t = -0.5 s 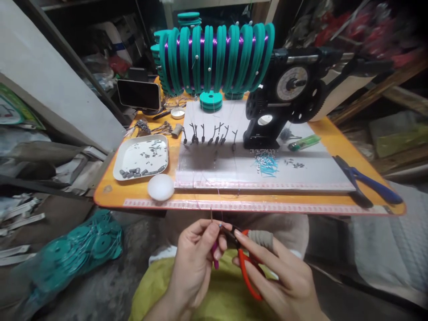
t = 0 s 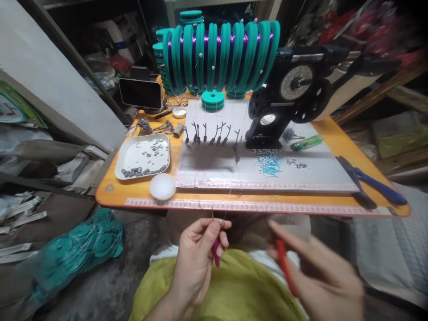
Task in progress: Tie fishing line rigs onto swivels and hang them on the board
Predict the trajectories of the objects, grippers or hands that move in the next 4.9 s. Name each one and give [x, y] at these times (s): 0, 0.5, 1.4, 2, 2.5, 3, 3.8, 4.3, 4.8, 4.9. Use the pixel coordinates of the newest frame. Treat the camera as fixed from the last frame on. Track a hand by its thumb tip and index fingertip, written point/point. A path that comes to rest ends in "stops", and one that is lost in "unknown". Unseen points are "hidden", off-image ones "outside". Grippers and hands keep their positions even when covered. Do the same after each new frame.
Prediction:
orange-handled scissors: [284, 259] [349, 151] stops
pink-handled needle tool: [216, 250] [176, 219] [133, 185] stops
small blue rig sleeve: [223, 223] [218, 215] hidden hidden hidden hidden hidden hidden hidden hidden
small blue rig sleeve: hidden hidden hidden hidden hidden [282, 173] [263, 225] [263, 231] [253, 229] [251, 234]
thin purple fishing line: hidden hidden hidden hidden [200, 214] [200, 214] [200, 214] [200, 214] [225, 220] [231, 221]
left hand: [222, 219]/[226, 225] [216, 218]/[222, 239] [130, 194]/[141, 190] [244, 227]/[251, 238] [258, 284]/[271, 281] [237, 241]/[252, 243] [259, 229]/[260, 231] [254, 230]/[253, 239] [256, 240]/[257, 231] [253, 234]/[251, 235]
right hand: [279, 247]/[280, 219] [350, 147]/[340, 143] [234, 129]/[234, 145] [248, 157]/[227, 161] [243, 272]/[253, 291] [295, 187]/[284, 175] [278, 231]/[268, 226] [267, 227]/[262, 228] [257, 231]/[253, 231] [256, 234]/[254, 234]

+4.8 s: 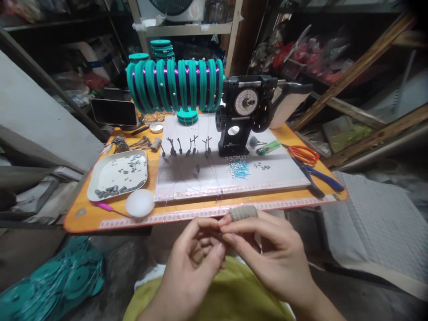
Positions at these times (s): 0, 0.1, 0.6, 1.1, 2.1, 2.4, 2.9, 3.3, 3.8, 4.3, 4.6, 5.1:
small blue rig sleeve: [220, 233] [220, 237] [235, 229] [231, 229] [231, 233] [229, 235] [226, 231] [220, 232] [220, 232] stops
thin purple fishing line: [199, 228] [203, 228] [227, 230] [224, 232] [223, 236] [222, 237] [226, 232] [220, 233] [219, 232] [222, 232] [230, 232] [227, 229]
left hand: [226, 242]/[227, 234] [222, 237]/[221, 238] [223, 233]/[228, 233] [217, 235]/[222, 238] [215, 238]/[222, 241] [214, 238]/[221, 241] [215, 239]/[224, 228] [211, 235]/[218, 236] [209, 235]/[217, 240] [212, 235]/[224, 236] [208, 232]/[221, 232] [211, 230]/[218, 231]
right hand: [224, 234]/[220, 234] [225, 237]/[222, 237] [229, 231]/[229, 231] [227, 232]/[225, 231] [222, 236]/[222, 236] [221, 236]/[221, 237] [223, 234]/[223, 238] [221, 232]/[222, 237] [221, 236]/[222, 233] [219, 235]/[221, 235] [250, 207]/[242, 193] [269, 170]/[266, 172]

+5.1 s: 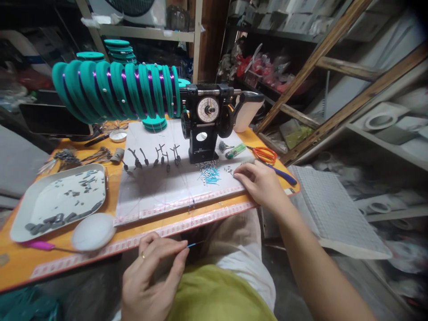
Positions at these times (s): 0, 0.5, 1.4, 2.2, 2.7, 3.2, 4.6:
small blue rig sleeve: [192, 245] [190, 246] [190, 251] [191, 260] [171, 232] [172, 231] hidden
small metal swivel: [233, 175] [241, 189] [203, 246] [197, 259] hidden hidden hidden
thin purple fishing line: [199, 243] [198, 244] [197, 248] [193, 260] [190, 225] [175, 229] [191, 223]
left hand: [181, 249]/[187, 249] [180, 252]/[186, 251] [179, 258]/[184, 258] [181, 263]/[186, 262] [161, 238]/[171, 234] [162, 240]/[172, 233] [161, 239]/[168, 233]
right hand: [237, 173]/[235, 175] [244, 186]/[243, 187] [205, 249]/[210, 247] [200, 257]/[196, 260] [213, 220]/[208, 216] [186, 244]/[180, 224] [219, 239]/[216, 216]

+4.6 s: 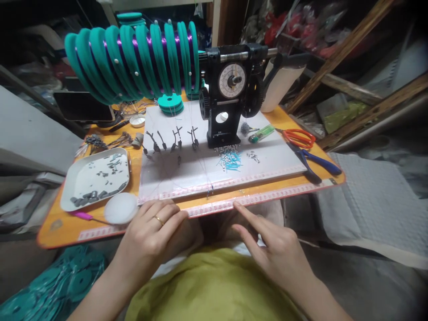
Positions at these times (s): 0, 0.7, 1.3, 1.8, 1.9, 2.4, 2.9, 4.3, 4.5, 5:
small blue rig sleeve: hidden hidden hidden [198, 217] [202, 220] [194, 228] [193, 227] [190, 228] [189, 228] [197, 227]
thin purple fishing line: [210, 209] [210, 209] [212, 208] [211, 216] [205, 219] [194, 226] [193, 226] [201, 222] [205, 220] [202, 224]
left hand: [180, 221]/[187, 216] [180, 220]/[189, 215] [179, 222]/[189, 217] [185, 221]/[195, 221] [187, 224]/[197, 223] [190, 229]/[186, 214] [188, 235]/[186, 226] [187, 234]/[189, 238] [188, 232]/[187, 239] [199, 228]/[198, 233]
right hand: [239, 227]/[236, 203] [241, 225]/[237, 203] [240, 226]/[236, 203] [236, 232]/[231, 209] [220, 233]/[212, 212] [203, 234]/[197, 231] [202, 231]/[193, 226] unknown

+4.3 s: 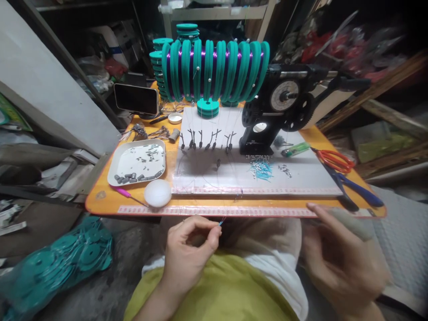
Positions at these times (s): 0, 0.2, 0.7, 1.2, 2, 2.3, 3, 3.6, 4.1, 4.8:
small blue rig sleeve: [221, 224] [221, 223] [234, 224] [243, 223] [233, 223] [230, 223] hidden hidden hidden hidden
thin purple fishing line: [233, 220] [233, 220] [237, 222] [246, 213] [227, 203] [236, 208] [233, 220] [245, 217] [256, 224] [237, 222]
left hand: [218, 228]/[219, 233] [220, 227]/[218, 233] [238, 224]/[232, 230] [246, 225]/[238, 237] [223, 218]/[230, 220] [229, 224]/[228, 234] [227, 231]/[239, 234] [245, 231]/[238, 242] [261, 236]/[260, 244] [225, 229]/[238, 232]

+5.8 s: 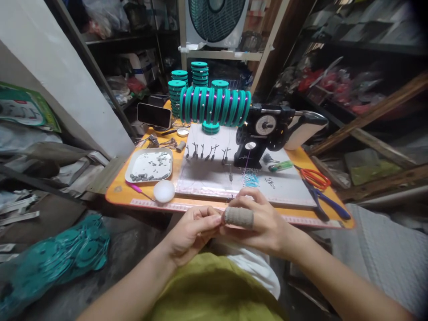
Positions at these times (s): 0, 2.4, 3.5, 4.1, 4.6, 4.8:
thin purple fishing line: [224, 219] [233, 226] [234, 224] [235, 217] [232, 218] [235, 216]
left hand: [225, 217]/[217, 227] [234, 223]/[227, 233] [233, 221]/[226, 233] [232, 226]/[232, 233] [229, 227]/[234, 231] [234, 232]/[244, 236]
right hand: [224, 227]/[222, 234] [236, 236]/[235, 236] [236, 233]/[235, 230] [239, 215]/[233, 213] [237, 214]/[233, 218] [236, 205]/[231, 208]

